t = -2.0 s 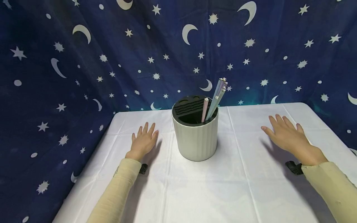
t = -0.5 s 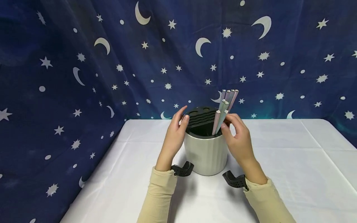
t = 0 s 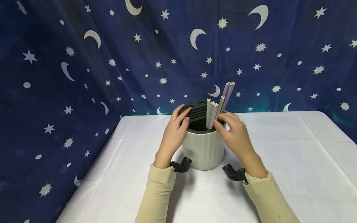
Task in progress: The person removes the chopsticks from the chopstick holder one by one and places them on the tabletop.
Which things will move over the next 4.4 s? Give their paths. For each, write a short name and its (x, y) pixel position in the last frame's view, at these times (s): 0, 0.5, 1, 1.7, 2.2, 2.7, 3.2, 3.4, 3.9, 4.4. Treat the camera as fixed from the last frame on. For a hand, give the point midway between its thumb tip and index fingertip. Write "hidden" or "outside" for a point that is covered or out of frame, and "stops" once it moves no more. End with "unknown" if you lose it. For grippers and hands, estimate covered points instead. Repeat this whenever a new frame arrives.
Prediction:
green chopstick: (219, 110) (240, 106) (282, 105) (243, 137) (243, 148) (243, 150) stops
right hand: (215, 122) (233, 110) (285, 98) (242, 128) (242, 139) (244, 138) (241, 113) (239, 110) (221, 119) (224, 119)

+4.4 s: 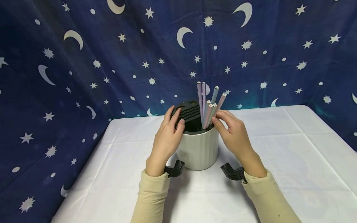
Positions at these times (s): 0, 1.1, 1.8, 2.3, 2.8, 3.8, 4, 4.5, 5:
pink chopstick: (217, 110) (270, 100) (246, 115) (228, 143) (228, 147) (231, 151) stops
right hand: (213, 119) (270, 97) (246, 106) (230, 130) (230, 144) (225, 121) (223, 113) (208, 120) (207, 123)

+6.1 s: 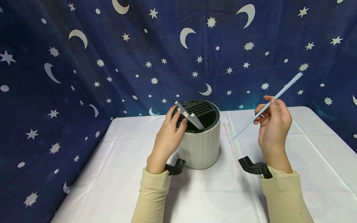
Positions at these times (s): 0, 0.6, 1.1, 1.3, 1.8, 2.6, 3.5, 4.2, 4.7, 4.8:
blue chopstick: (266, 107) (241, 136) (241, 146) stops
purple chopstick: hidden hidden hidden hidden hidden hidden hidden (221, 110) (240, 104) (247, 103)
right hand: (269, 99) (242, 129) (241, 141) (243, 141) (241, 123) (228, 107) (200, 128) (213, 119) (233, 107) (241, 103)

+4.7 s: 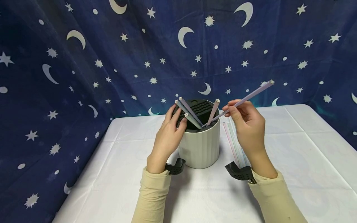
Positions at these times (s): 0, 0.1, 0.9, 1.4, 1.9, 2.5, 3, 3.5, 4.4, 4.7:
purple chopstick: (239, 103) (246, 102) (265, 105) (240, 133) (243, 141) (246, 146) stops
pink chopstick: (213, 113) (213, 113) (213, 113) (213, 113) (213, 113) (213, 113) (213, 113) (212, 113) (215, 109) (234, 105)
right hand: (231, 106) (239, 102) (270, 95) (240, 126) (245, 135) (247, 133) (237, 109) (211, 115) (211, 120) (229, 108)

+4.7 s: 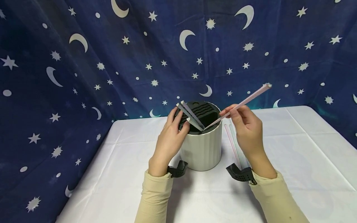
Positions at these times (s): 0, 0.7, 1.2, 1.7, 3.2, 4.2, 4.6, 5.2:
pink chopstick: (237, 107) (260, 109) (253, 137) (254, 146) stops
green chopstick: (195, 125) (195, 125) (195, 125) (195, 125) (192, 123) (217, 114) (240, 108) (266, 104)
right hand: (231, 109) (259, 107) (253, 131) (254, 138) (201, 127) (213, 119) (237, 107) (278, 98)

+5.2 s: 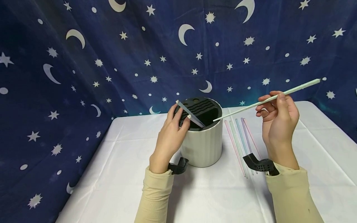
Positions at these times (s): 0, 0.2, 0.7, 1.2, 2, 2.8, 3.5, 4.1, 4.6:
green chopstick: (267, 100) (266, 106) (244, 135) (243, 146) stops
blue chopstick: (189, 113) (189, 113) (189, 113) (189, 113) (189, 113) (189, 113) (198, 114) (244, 101) (285, 96)
right hand: (279, 94) (272, 96) (243, 124) (241, 137) (235, 118) (205, 119) (202, 127) (240, 106) (294, 93)

